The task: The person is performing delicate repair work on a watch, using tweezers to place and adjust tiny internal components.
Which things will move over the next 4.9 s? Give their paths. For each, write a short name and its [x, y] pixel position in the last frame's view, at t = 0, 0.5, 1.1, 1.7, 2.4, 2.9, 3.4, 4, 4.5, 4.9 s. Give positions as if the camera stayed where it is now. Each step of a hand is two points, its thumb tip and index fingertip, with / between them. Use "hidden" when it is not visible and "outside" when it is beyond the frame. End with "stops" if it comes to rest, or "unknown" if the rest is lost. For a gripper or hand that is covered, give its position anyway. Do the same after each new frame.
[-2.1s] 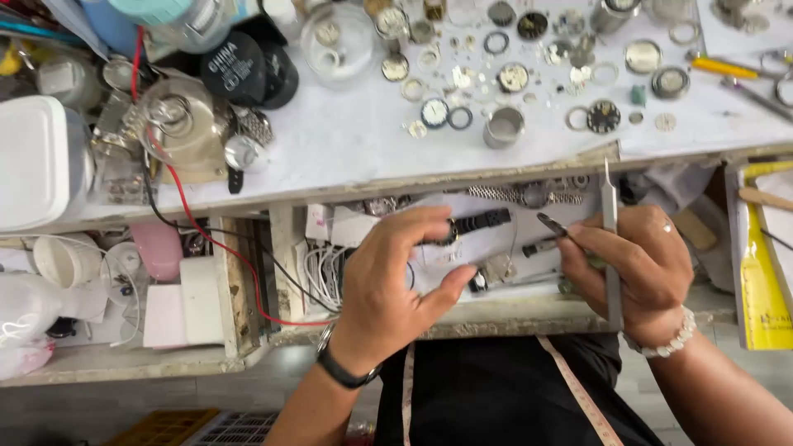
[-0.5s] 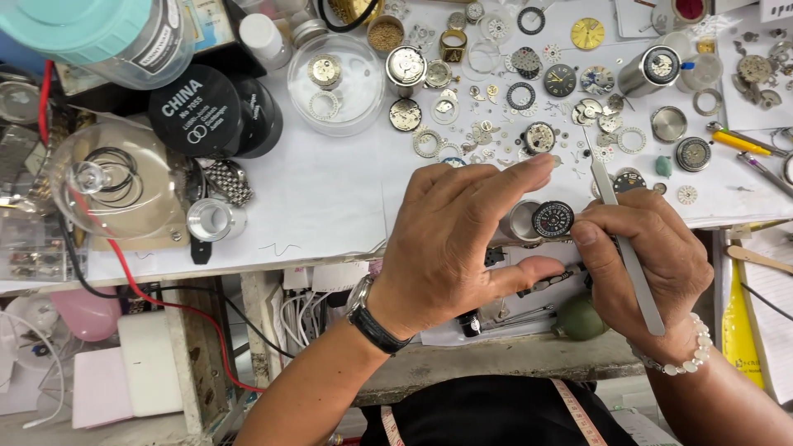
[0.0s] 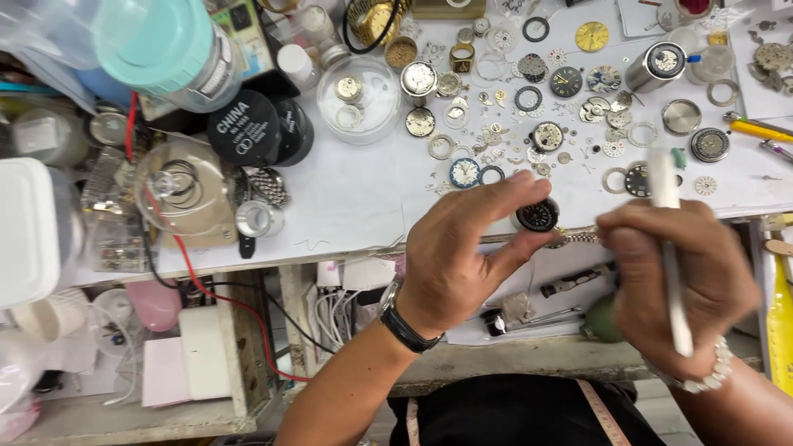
metal tweezers: [670, 248] [688, 271] [698, 309] [651, 266] [624, 262] [614, 268] [643, 271] [609, 258] [601, 268] [609, 280]
watch movement with black day-date discs: [538, 214] [501, 241] [505, 258] [530, 280] [536, 276] [539, 274] [534, 275] [538, 272] stops
thin black spacer ring: [538, 214] [501, 241] [505, 258] [530, 280] hidden hidden [534, 275] hidden hidden hidden
left hand: [554, 234]/[521, 184] [513, 261]/[452, 199] [505, 288]/[493, 220] [535, 291]/[515, 250] [551, 307]/[562, 306] [540, 297]/[553, 293] [539, 280]/[538, 258] [532, 282]/[543, 264] stops
right hand: [623, 220]/[628, 214] [755, 294]/[696, 269] [611, 273]/[612, 267] [554, 291]/[575, 248] [548, 297]/[588, 279] [539, 298]/[582, 294] [547, 294]/[599, 283] [530, 283]/[568, 284] [529, 292]/[568, 285] [532, 283]/[578, 297]

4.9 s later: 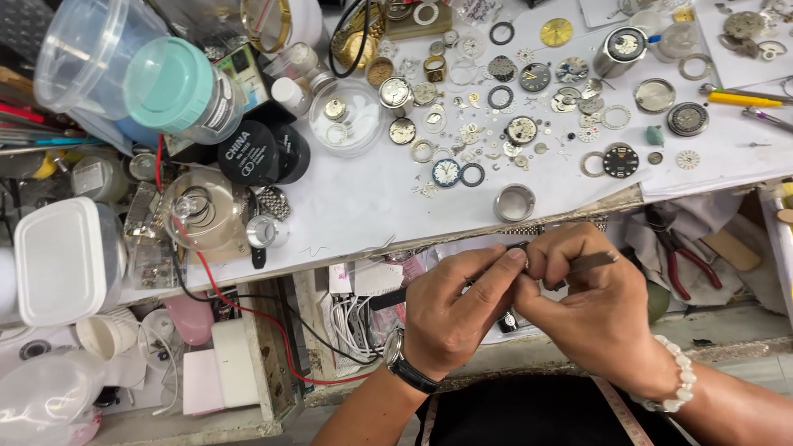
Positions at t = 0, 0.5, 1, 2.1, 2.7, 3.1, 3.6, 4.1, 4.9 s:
metal tweezers: [589, 263] [593, 259] hidden [601, 316] [588, 336] [647, 321] [594, 255] [588, 253] [752, 293]
watch movement with black day-date discs: [522, 256] [518, 256] hidden [516, 333] [521, 345] [560, 287] [513, 203] [509, 204] [632, 213]
thin black spacer ring: hidden hidden hidden [515, 335] [517, 347] [478, 318] [422, 238] [426, 241] [524, 215]
left hand: [517, 274]/[515, 254] [518, 271]/[507, 241] [523, 273]/[522, 255] [524, 352]/[530, 321] [522, 374]/[530, 335] [484, 344]/[489, 301] [443, 260]/[416, 216] [447, 262]/[401, 207] [531, 215]/[524, 196]
right hand: [517, 273]/[557, 281] [521, 268]/[560, 272] [528, 270]/[571, 281] [545, 327]/[520, 313] [543, 336]/[530, 334] [574, 316]/[564, 296] [547, 217]/[533, 198] [532, 212]/[535, 206] [656, 225]/[677, 227]

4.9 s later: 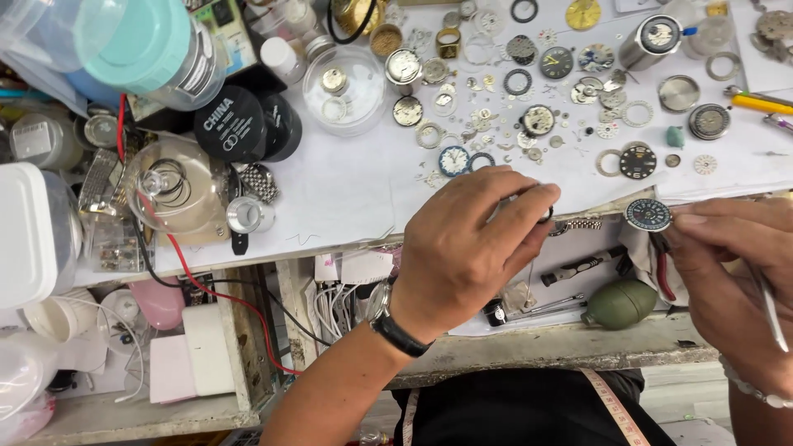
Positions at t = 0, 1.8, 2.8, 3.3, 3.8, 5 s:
metal tweezers: [765, 304] hidden [648, 327] [641, 313] [634, 239] [590, 245]
watch movement with black day-date discs: [647, 214] [616, 208] [514, 192] stops
thin black spacer ring: [545, 213] hidden [463, 206] [476, 199] [476, 190] [476, 190]
silver watch movement with dark rim: [408, 110] [408, 110] [408, 110] [408, 110] [408, 110] [412, 169]
left hand: [551, 214]/[548, 193] [602, 313]/[598, 298] [471, 217]/[468, 180] [476, 212]/[484, 176] [448, 186]/[445, 153] [413, 185]/[396, 126]
right hand: [669, 228]/[693, 232] [621, 232]/[630, 217] [614, 257]/[616, 236] [672, 310]/[626, 263] [657, 286]/[632, 241] [592, 268]/[598, 238]

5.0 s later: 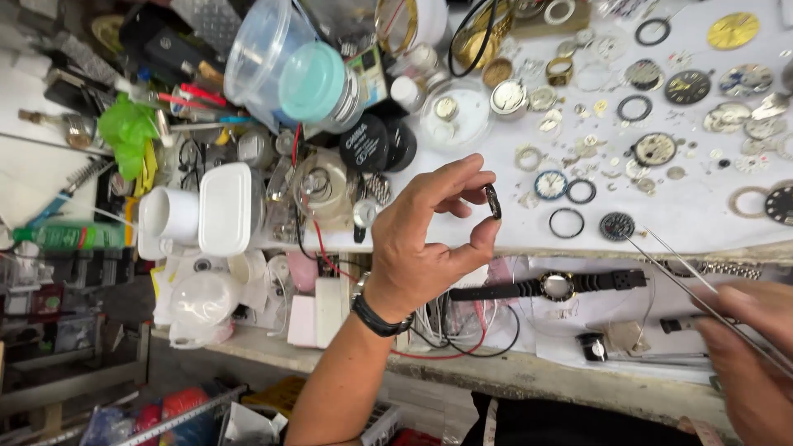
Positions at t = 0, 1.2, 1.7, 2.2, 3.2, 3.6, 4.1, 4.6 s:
metal tweezers: [712, 304] [676, 329] [654, 326] [674, 327] [674, 409] [667, 410] [654, 389] [664, 393]
thin black spacer ring: [566, 223] hidden [589, 314] [582, 327] [596, 337] [589, 335] [585, 330] [584, 336]
silver watch movement with dark rim: [493, 201] [501, 268] [529, 288] [552, 301] [534, 304] [528, 304] [540, 309] [550, 320]
left hand: [492, 215]/[475, 169] [513, 286]/[483, 257] [541, 312]/[521, 274] [563, 333]/[548, 288] [537, 325]/[523, 292] [512, 310]/[527, 291] [524, 311]/[543, 295] [533, 318]/[551, 302]
right hand: [711, 330]/[724, 297] [659, 336]/[648, 318] [672, 334]/[655, 318] [690, 332]/[675, 321] [604, 352]/[616, 347] [599, 356]/[606, 346] [590, 350]/[598, 339] [595, 351]/[600, 345]

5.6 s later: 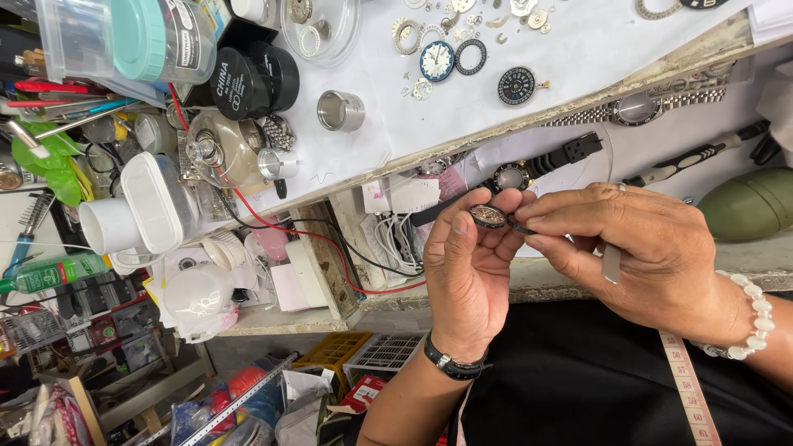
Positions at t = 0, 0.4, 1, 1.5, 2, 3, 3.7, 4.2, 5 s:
metal tweezers: [612, 260] [623, 271] [676, 233] [730, 226] [734, 218] [735, 246] [759, 257] [762, 269] [753, 257]
thin black spacer ring: [522, 225] [523, 236] [559, 230] [579, 203] [572, 212] [584, 259] [589, 263] [591, 271] [594, 263]
silver watch movement with dark rim: [487, 217] [490, 224] [506, 212] [566, 189] [554, 196] [555, 220] [562, 232] [561, 228] [563, 224]
left hand: [465, 219]/[484, 197] [467, 229]/[484, 205] [481, 214]/[509, 191] [536, 186]/[577, 174] [528, 194]/[564, 176] [527, 220]/[563, 195] [535, 238]/[562, 203] [534, 232]/[561, 199] [539, 231]/[564, 197]
right hand: [530, 237]/[534, 229] [537, 250]/[539, 241] [577, 248]/[569, 231] [622, 227]/[623, 209] [626, 230]/[629, 216] [617, 256]/[617, 241] [626, 260]/[635, 247] [616, 265]/[624, 253] [622, 259]/[630, 247]

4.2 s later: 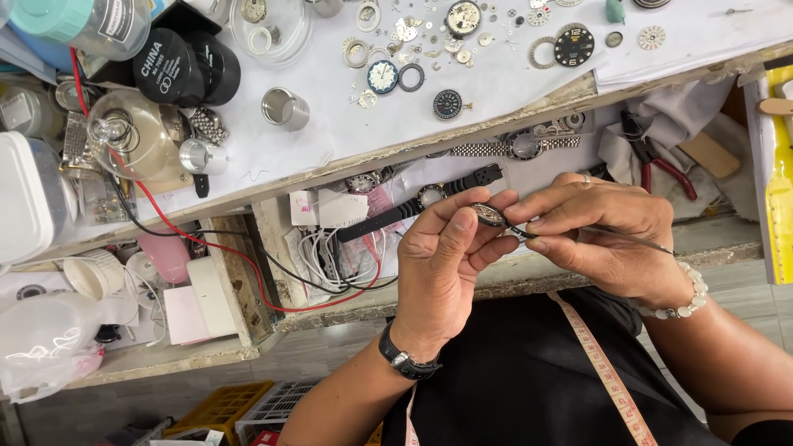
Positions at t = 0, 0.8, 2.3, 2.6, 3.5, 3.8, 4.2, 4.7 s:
metal tweezers: [626, 235] [619, 230] [624, 223] [610, 217] [626, 234] [614, 242] [404, 178] [428, 215]
thin black spacer ring: [520, 232] [522, 228] [527, 220] [523, 218] [520, 222] [509, 191] [371, 126] [357, 125]
silver watch movement with dark rim: [488, 216] [490, 211] [496, 204] [493, 204] [487, 205] [438, 213] [352, 232] [321, 229]
left hand: [469, 216]/[487, 194] [474, 214]/[489, 191] [480, 206]/[493, 186] [476, 206]/[488, 185] [471, 208]/[483, 186] [422, 229]/[433, 186] [359, 254]/[327, 204] [358, 230]/[259, 216]
right hand: [530, 244]/[536, 232] [534, 241]/[540, 229] [537, 233]/[544, 222] [531, 232]/[538, 219] [530, 233]/[537, 223] [514, 214]/[521, 197] [379, 126]/[376, 139] [368, 215]/[366, 201]

